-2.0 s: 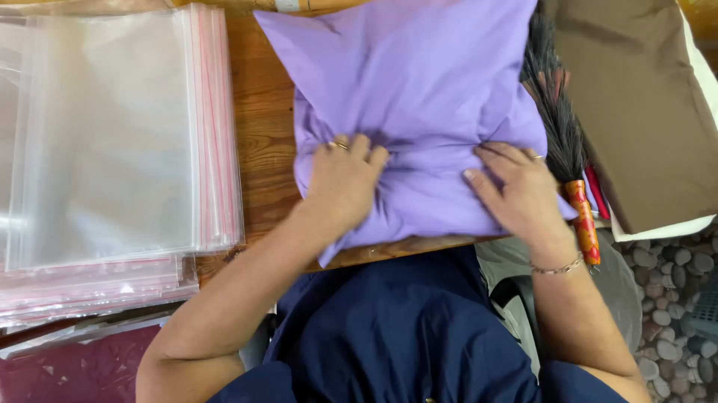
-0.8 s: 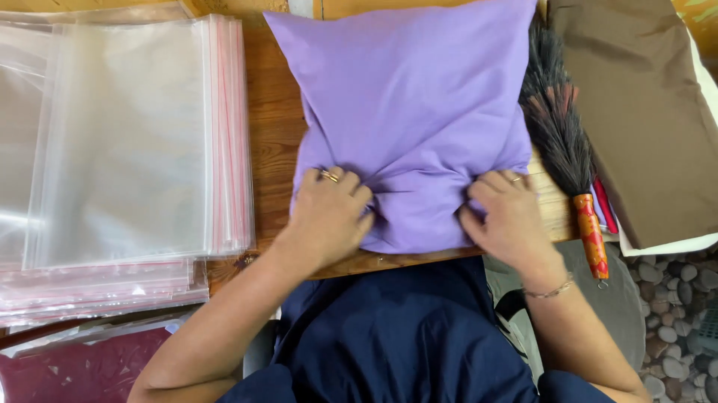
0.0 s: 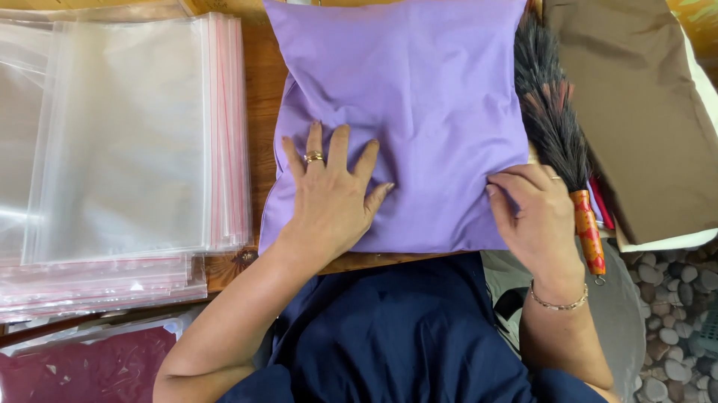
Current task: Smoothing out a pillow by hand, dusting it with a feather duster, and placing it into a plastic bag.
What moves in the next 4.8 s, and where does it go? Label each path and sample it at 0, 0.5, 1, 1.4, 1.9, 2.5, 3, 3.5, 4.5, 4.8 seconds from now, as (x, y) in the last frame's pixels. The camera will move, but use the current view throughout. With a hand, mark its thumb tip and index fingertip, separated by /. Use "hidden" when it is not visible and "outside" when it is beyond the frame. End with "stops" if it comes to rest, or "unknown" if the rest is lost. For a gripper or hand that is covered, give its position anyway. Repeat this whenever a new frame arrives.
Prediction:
purple pillow: (402, 125) (388, 152) (378, 159) (370, 167) (374, 159) (370, 160) (380, 157) (384, 156) (413, 177) (402, 169)
left hand: (387, 186)/(371, 143) (365, 218)/(341, 200) (388, 119)/(373, 72) (403, 134)/(392, 96) (400, 110)/(343, 67) (375, 95)/(320, 46) (355, 101)/(343, 83) (357, 95)/(341, 90) (309, 170)/(282, 152) (411, 127)/(387, 66)
right hand: (493, 185)/(490, 181) (483, 219)/(496, 223) (416, 123)/(400, 103) (378, 104)/(362, 95) (443, 72)/(457, 66) (408, 80)/(402, 48) (432, 72)/(456, 18) (450, 69)/(484, 17) (510, 53)/(533, 15) (461, 71)/(496, 22)

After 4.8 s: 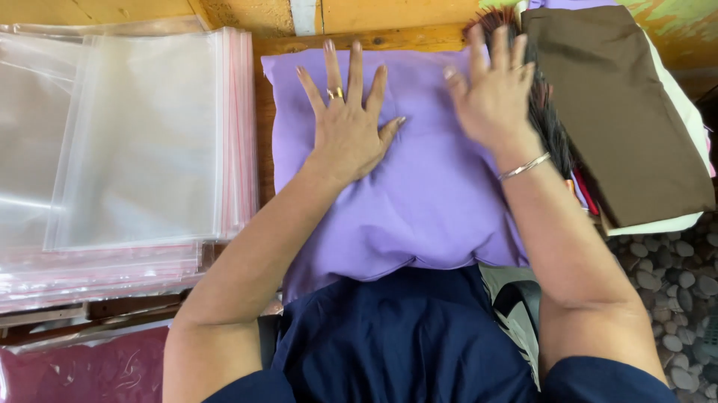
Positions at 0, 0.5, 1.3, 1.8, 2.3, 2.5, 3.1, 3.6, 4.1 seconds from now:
purple pillow: (398, 160) (398, 166) (392, 169) (389, 170) (403, 151) (402, 135) (378, 160) (380, 165) (373, 160)
left hand: (406, 118)/(382, 64) (411, 141)/(407, 102) (416, 132)/(405, 94) (409, 137)/(392, 103) (354, 86)/(345, 96) (338, 65)/(318, 83) (369, 112)/(358, 63) (376, 137)/(356, 95) (428, 143)/(415, 110)
right hand: (449, 70)/(478, 27) (421, 84)/(424, 69) (365, 122)/(381, 123) (363, 136)/(379, 137) (473, 139)/(512, 107) (507, 158)/(493, 140) (382, 141)/(387, 105) (470, 67)/(494, 56) (402, 122)/(417, 126)

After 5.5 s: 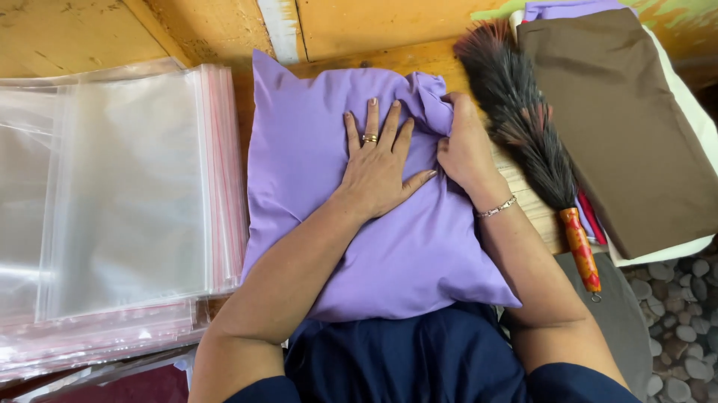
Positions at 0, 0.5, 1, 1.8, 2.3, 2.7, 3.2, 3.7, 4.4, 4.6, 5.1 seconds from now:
purple pillow: (365, 196) (372, 193) (382, 183) (370, 174) (410, 150) (375, 181) (411, 194) (394, 204) (387, 214) (397, 199) (400, 205)
left hand: (432, 174)/(408, 120) (455, 202)/(439, 150) (459, 207)/(457, 144) (370, 131)/(324, 75) (332, 87)/(320, 93) (392, 164)/(361, 108) (375, 211)/(352, 206) (396, 156)/(370, 114) (382, 167)/(381, 125) (382, 153)/(390, 115) (383, 150)/(389, 130)
right hand: (446, 134)/(445, 91) (479, 90)/(467, 107) (532, 75)/(552, 62) (426, 165)/(471, 110) (502, 95)/(528, 26) (462, 208)/(483, 159) (503, 96)/(507, 57) (413, 88)/(437, 100) (350, 162)/(337, 145) (415, 97)/(410, 77) (421, 109)/(413, 99)

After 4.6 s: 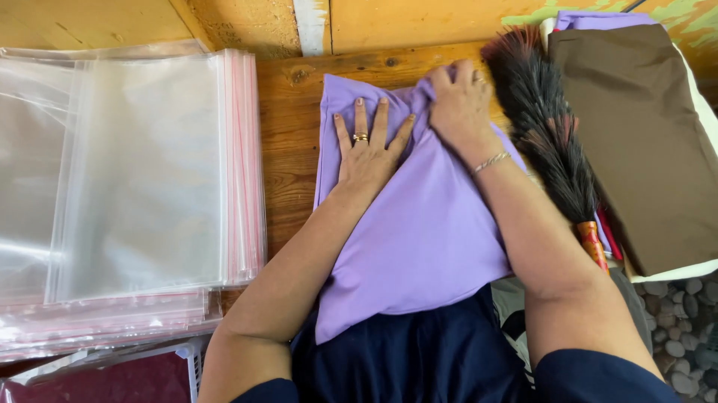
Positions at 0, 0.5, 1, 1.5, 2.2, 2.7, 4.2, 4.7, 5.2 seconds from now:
purple pillow: (413, 201) (416, 208) (421, 214) (410, 185) (393, 179) (405, 183) (412, 205) (415, 206) (411, 210)
left hand: (402, 155)/(413, 116) (402, 152)/(409, 132) (390, 138)/(374, 127) (433, 173)/(402, 105) (415, 179)/(400, 133) (407, 151)/(394, 130) (467, 231)/(461, 174) (466, 229)/(463, 181) (465, 233)/(456, 186)
right hand: (437, 99)/(433, 79) (443, 112)/(436, 101) (470, 128)/(440, 112) (503, 154)/(529, 184) (419, 201)/(434, 206) (544, 155)/(551, 187) (450, 94)/(480, 73) (469, 112)/(483, 113) (426, 150)/(443, 151)

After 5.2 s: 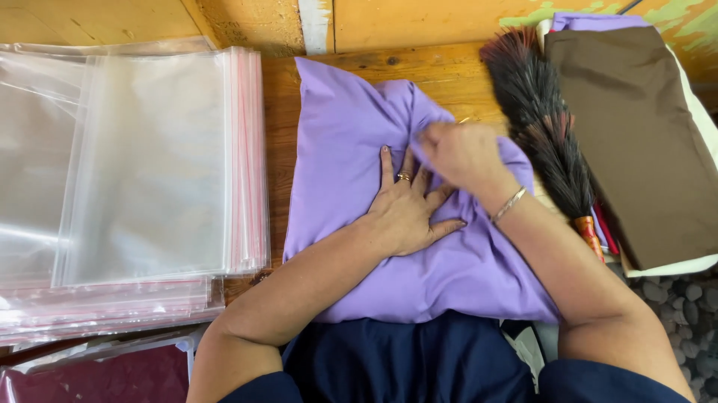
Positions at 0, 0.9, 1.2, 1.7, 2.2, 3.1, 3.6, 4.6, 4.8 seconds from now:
feather duster with orange handle: (558, 162) (558, 162) (558, 162) (558, 162) (558, 162) (592, 157) (470, 232) (533, 120) (524, 164)
left hand: (462, 225)/(454, 180) (442, 185)/(411, 135) (441, 194)/(407, 152) (442, 189)/(418, 145) (429, 183)/(408, 141) (475, 262)/(472, 204) (487, 292)/(498, 230) (476, 237)/(447, 202) (453, 199)/(386, 145)
right hand: (425, 146)/(441, 148) (419, 66)/(427, 65) (356, 111)/(362, 105) (400, 95)/(416, 96) (470, 91)/(485, 83) (612, 218)/(608, 190) (540, 225)/(536, 218) (569, 151)/(602, 184) (583, 168)/(613, 201)

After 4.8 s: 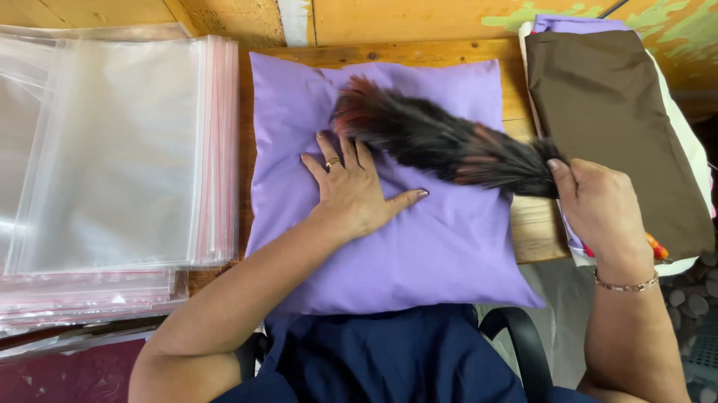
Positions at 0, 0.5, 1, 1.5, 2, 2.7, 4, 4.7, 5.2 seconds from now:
purple pillow: (381, 185) (391, 163) (389, 151) (406, 160) (394, 135) (401, 141) (397, 207) (396, 216) (395, 216)
feather duster with orange handle: (488, 159) (614, 176) (470, 217) (569, 142) (557, 141) (607, 155) (530, 168) (490, 164) (409, 218)
left hand: (424, 195)/(359, 138) (380, 120)/(382, 110) (437, 248)/(399, 194) (427, 242)/(419, 195) (392, 236)/(400, 231) (358, 242)/(371, 236) (420, 220)/(388, 157) (417, 239)/(373, 164) (417, 236)/(383, 158)
right hand: (555, 166)/(583, 200) (591, 221)/(613, 209) (502, 243)/(501, 223) (566, 162)/(587, 188) (568, 171)/(583, 191) (615, 185)/(633, 205) (565, 202)/(574, 214) (517, 177)/(537, 188) (463, 215)/(472, 224)

